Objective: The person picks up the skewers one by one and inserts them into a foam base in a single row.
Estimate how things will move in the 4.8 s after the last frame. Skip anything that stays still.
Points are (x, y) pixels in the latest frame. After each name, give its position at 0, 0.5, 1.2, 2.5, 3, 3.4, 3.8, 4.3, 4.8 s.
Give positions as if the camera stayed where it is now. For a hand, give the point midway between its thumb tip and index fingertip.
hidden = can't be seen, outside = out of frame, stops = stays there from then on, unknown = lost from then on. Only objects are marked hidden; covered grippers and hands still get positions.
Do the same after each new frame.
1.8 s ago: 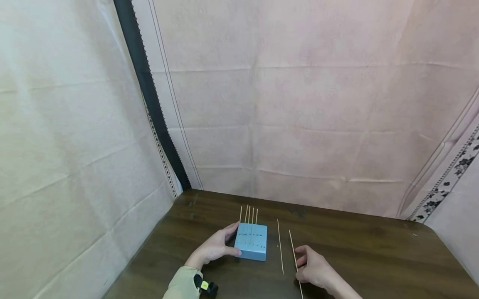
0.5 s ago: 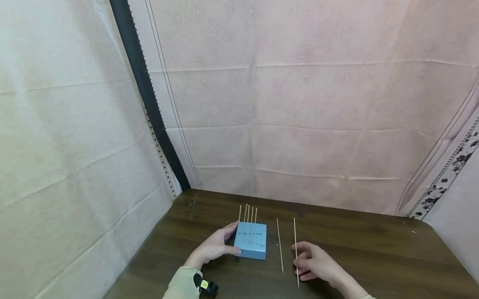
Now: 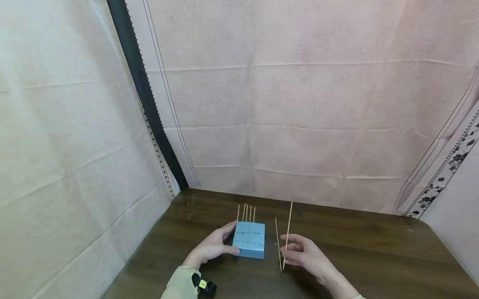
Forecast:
thin bamboo skewer: (287, 235) (280, 222) (268, 216) (258, 222) stops
right hand: (280, 245) (272, 235) (259, 229) (253, 237) stops

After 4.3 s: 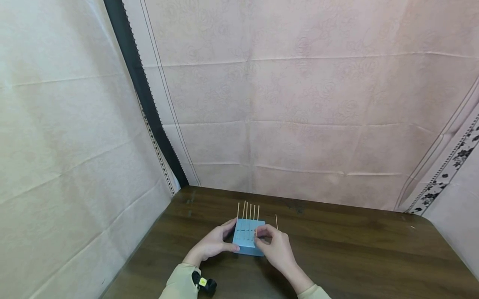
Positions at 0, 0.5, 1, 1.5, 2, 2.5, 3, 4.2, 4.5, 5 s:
thin bamboo skewer: (277, 226) (277, 226) (277, 226) (277, 226) (277, 226) (277, 246) (275, 248) (277, 233) (278, 234) (280, 228)
right hand: (253, 236) (253, 236) (262, 228) (271, 235) (275, 244) (275, 245) (278, 246) (277, 237) (276, 237) (275, 231)

